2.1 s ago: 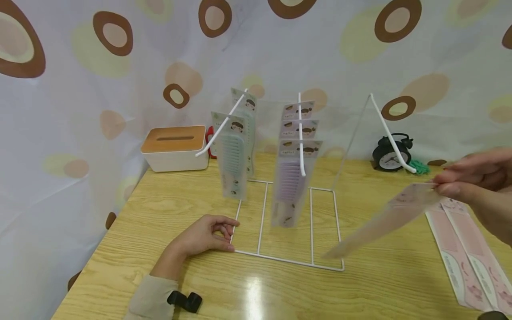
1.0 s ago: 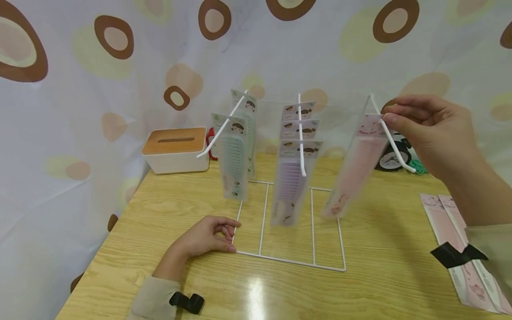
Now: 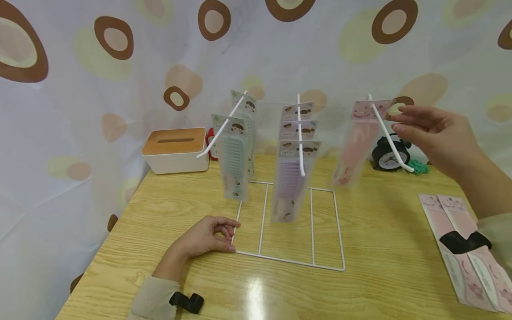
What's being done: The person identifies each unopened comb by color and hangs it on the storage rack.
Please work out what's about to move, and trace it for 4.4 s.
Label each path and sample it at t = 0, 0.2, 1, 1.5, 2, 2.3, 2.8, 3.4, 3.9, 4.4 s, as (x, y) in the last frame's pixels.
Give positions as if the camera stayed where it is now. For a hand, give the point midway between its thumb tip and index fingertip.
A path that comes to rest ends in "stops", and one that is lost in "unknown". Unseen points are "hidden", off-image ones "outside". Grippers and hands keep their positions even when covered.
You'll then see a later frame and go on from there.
pink comb in clear packaging: (453, 252) (453, 252) (453, 252) (453, 252) (441, 249) (435, 249) (437, 246) (398, 225) (379, 224) (379, 218)
right hand: (396, 124) (402, 143) (422, 186) (427, 198) (415, 197) (416, 189) (446, 171) (444, 176) (422, 157) (419, 159)

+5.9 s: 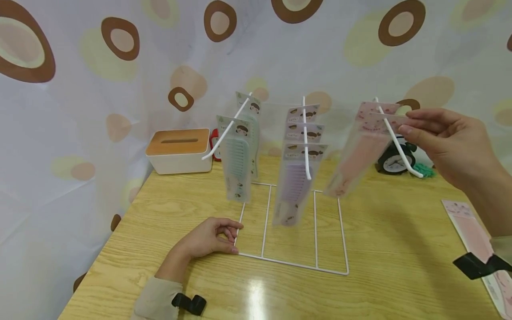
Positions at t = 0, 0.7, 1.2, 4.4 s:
right hand: (405, 126) (421, 157) (431, 181) unknown

